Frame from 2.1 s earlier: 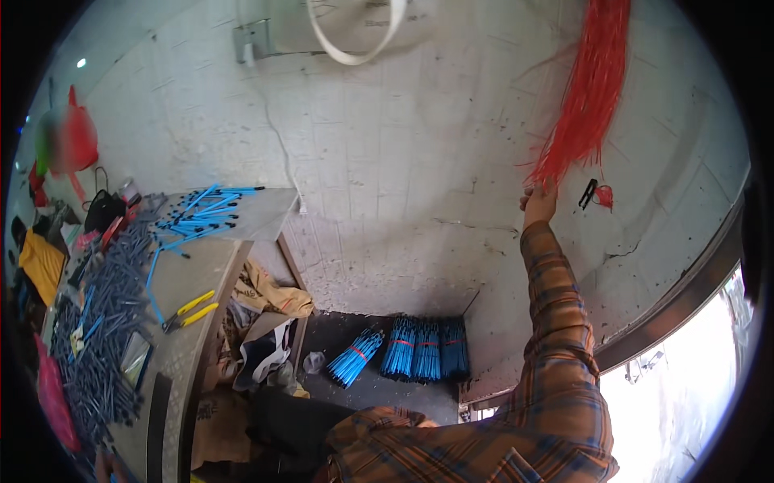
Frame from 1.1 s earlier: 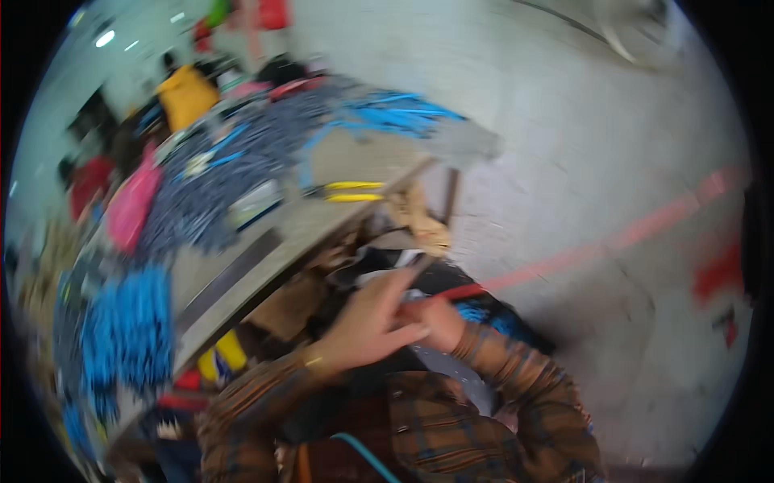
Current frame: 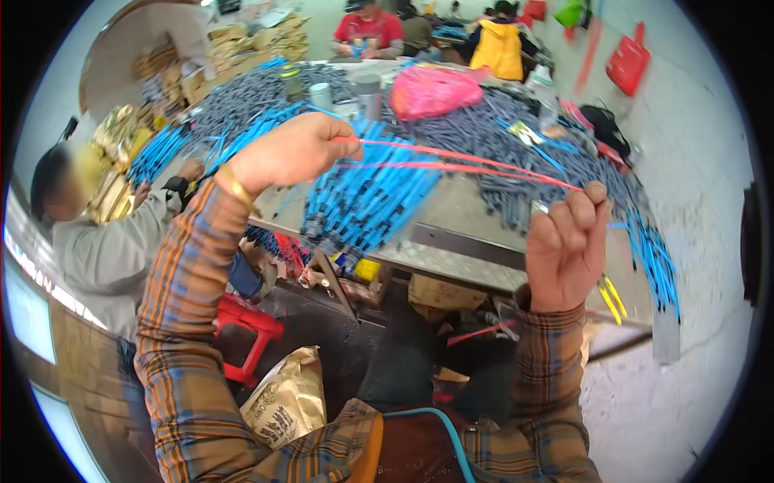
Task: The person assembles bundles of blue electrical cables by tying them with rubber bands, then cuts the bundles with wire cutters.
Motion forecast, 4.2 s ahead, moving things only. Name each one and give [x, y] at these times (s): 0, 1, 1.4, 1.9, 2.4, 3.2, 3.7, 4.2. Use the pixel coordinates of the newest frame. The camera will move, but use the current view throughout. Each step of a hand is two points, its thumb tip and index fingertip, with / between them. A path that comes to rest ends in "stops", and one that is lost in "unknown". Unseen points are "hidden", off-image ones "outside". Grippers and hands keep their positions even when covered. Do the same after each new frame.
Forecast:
red plastic tying string: [466, 159] [386, 198] [373, 173] [455, 140] [480, 353] [444, 365] [456, 391] [462, 382]
large bundle of blue rods: [369, 187] [379, 196] [347, 108] [389, 253] [479, 382] [461, 376] [478, 390] [481, 386]
left hand: [349, 152]/[351, 155] [345, 182]/[357, 189] [299, 129]/[322, 121] [328, 154]/[338, 154] [494, 362]/[480, 363] [421, 380]/[406, 384] [446, 389]/[462, 386] [456, 397]/[454, 398]
right hand: [613, 202]/[598, 192] [428, 172]/[412, 175] [430, 85]/[408, 90] [438, 170]/[425, 181] [490, 317]/[486, 329] [443, 390]/[440, 390] [469, 404]/[451, 417] [456, 398]/[458, 387]

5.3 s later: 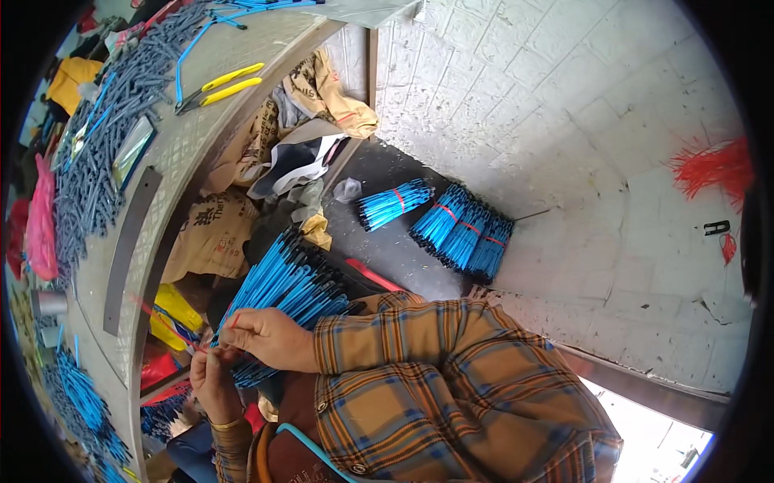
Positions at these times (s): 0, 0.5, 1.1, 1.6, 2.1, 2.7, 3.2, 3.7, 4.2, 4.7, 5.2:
red plastic tying string: [215, 343] [209, 311] [286, 322] [304, 320] [259, 356] [263, 373] [258, 366] [255, 364] [251, 359] [247, 373] [250, 379]
large bundle of blue rods: [278, 302] [258, 335] [285, 317] [302, 317] [273, 367] [264, 374] [262, 377] [265, 370] [264, 363] [251, 369] [250, 372]
left hand: [210, 355]/[216, 352] [201, 332]/[211, 339] [276, 366]/[280, 374] [307, 378]/[313, 379] [233, 327]/[235, 334] [236, 346]/[241, 349] [245, 356]/[262, 352] [243, 347]/[258, 355] [232, 350]/[247, 357] [219, 356]/[232, 364] [221, 359]/[236, 365]
right hand: [220, 328]/[225, 341] [226, 316]/[231, 304] [253, 283]/[264, 270] [291, 308]/[306, 307] [258, 377]/[267, 360] [235, 362]/[246, 359] [202, 344]/[217, 334] [253, 361]/[257, 349] [267, 366]/[272, 357] [247, 368]/[254, 360] [241, 370]/[252, 361]

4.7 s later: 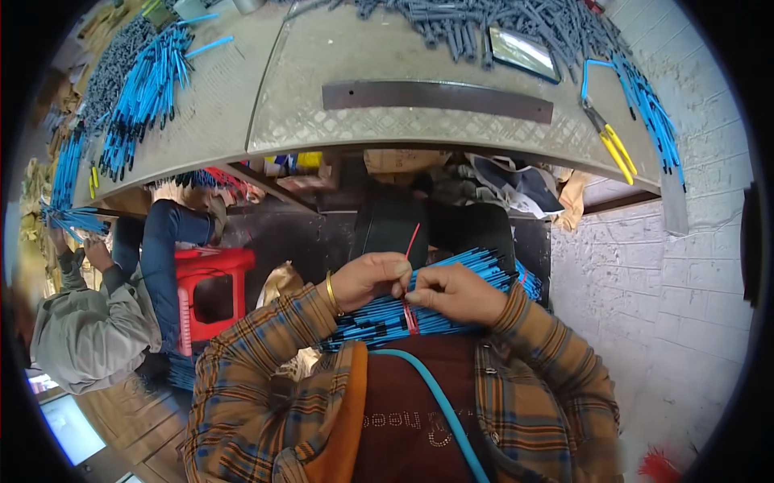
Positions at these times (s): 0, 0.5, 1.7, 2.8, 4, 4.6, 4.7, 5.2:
red plastic tying string: [408, 302] [407, 309] [406, 301] [412, 322] hidden [416, 315] [415, 315] [413, 306]
left hand: [405, 264]/[406, 281] [402, 267]/[406, 285] [408, 264]/[409, 278] [415, 309]/[420, 304] [404, 312]/[409, 305] [415, 302]/[414, 300] [416, 302]/[414, 299] [415, 299]/[412, 294]
right hand: [412, 298]/[421, 298] [414, 298]/[423, 299] [418, 340]/[433, 339] [421, 347]/[433, 345] [413, 323]/[419, 330] [426, 300]/[426, 292] [428, 302]/[428, 295] [417, 324]/[417, 317]

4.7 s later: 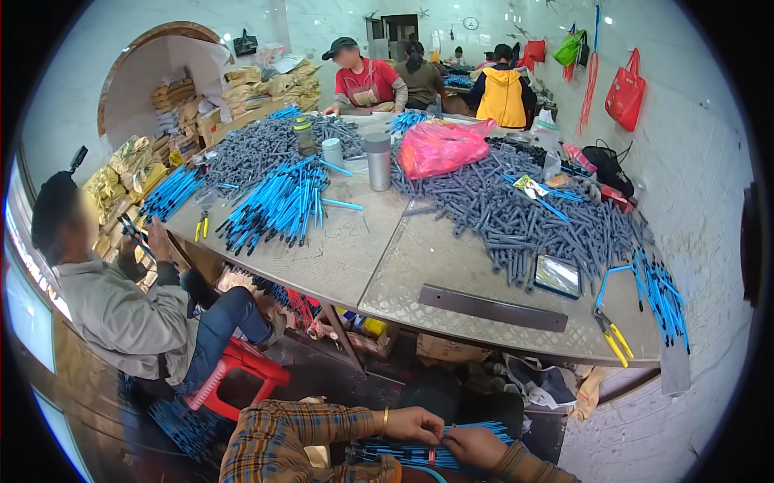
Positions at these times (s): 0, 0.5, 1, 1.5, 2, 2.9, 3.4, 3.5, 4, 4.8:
red plastic tying string: [433, 453] [433, 447] [434, 451] [435, 452] [436, 454] [433, 454] [429, 452] [431, 453] [427, 449] [498, 442]
large bundle of blue rods: [433, 448] [435, 447] [425, 451] [420, 455] [439, 457] [444, 456] [441, 443] [444, 445] [440, 447] [505, 437]
left hand: [437, 444]/[435, 442] [436, 443]/[434, 439] [431, 444]/[433, 439] [447, 440]/[451, 433] [443, 442]/[443, 438] [439, 442]/[441, 438] [432, 440]/[433, 435] [433, 441]/[435, 436] [415, 446]/[422, 436] [424, 388]/[445, 369]
right hand: [446, 445]/[447, 441] [433, 459]/[433, 455] [454, 444]/[452, 439] [458, 429]/[454, 424] [451, 437]/[445, 431] [449, 439]/[445, 432] [445, 435]/[442, 428] [447, 435]/[446, 430] [444, 449]/[443, 428] [506, 463]/[516, 419]

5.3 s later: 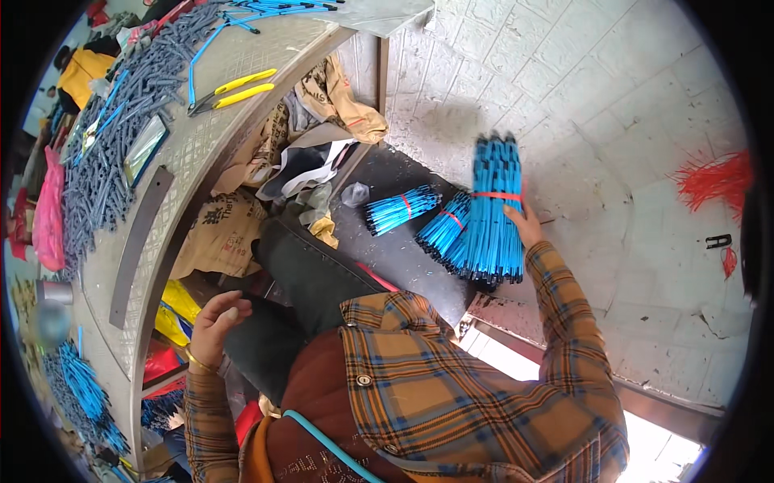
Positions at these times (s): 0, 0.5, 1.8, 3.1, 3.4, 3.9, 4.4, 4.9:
large bundle of blue rods: [496, 211] [457, 257] hidden hidden hidden hidden hidden hidden
small bunch of blue black-tipped rods: [278, 7] [278, 7] outside [139, 256] [158, 249] [129, 303] [147, 336] [141, 296]
left hand: [232, 311]/[238, 294] [265, 326]/[265, 312] [266, 331]/[268, 320] [84, 273]/[100, 250] [90, 268]/[108, 247] [87, 324]/[89, 301] [113, 330]/[116, 306] [104, 283]/[105, 267]
right hand: [503, 211]/[511, 197] [378, 103]/[374, 87] outside [186, 212]/[162, 219] [214, 200]/[187, 222] [226, 55]/[226, 48] [243, 33]/[257, 35] [231, 42]/[244, 39]

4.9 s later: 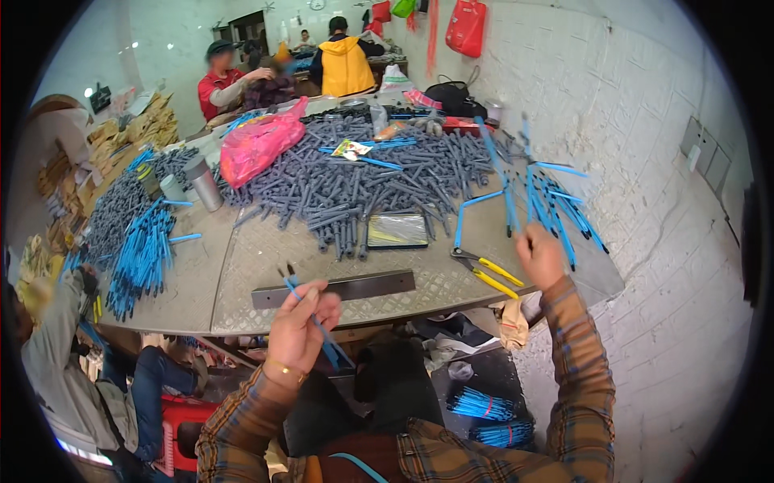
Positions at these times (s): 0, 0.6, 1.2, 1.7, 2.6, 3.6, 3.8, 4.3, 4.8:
small bunch of blue black-tipped rods: [314, 320] [337, 281] [301, 328] [307, 342] [319, 298] [321, 294] [311, 292] [282, 315] [282, 313]
left hand: [314, 292]/[324, 283] [323, 255]/[329, 255] [283, 316]/[291, 309] [291, 344]/[316, 340] [314, 279]/[306, 271] [331, 275]/[330, 265] [309, 273]/[305, 268] [266, 310]/[266, 298] [246, 295]/[250, 288]
right hand: [524, 241]/[531, 246] [432, 353]/[430, 340] [517, 221]/[525, 227] [549, 214]/[546, 222] [430, 341]/[436, 334] [466, 308]/[466, 302] [409, 352]/[413, 346] [373, 357]/[380, 349] [368, 361]/[375, 349]

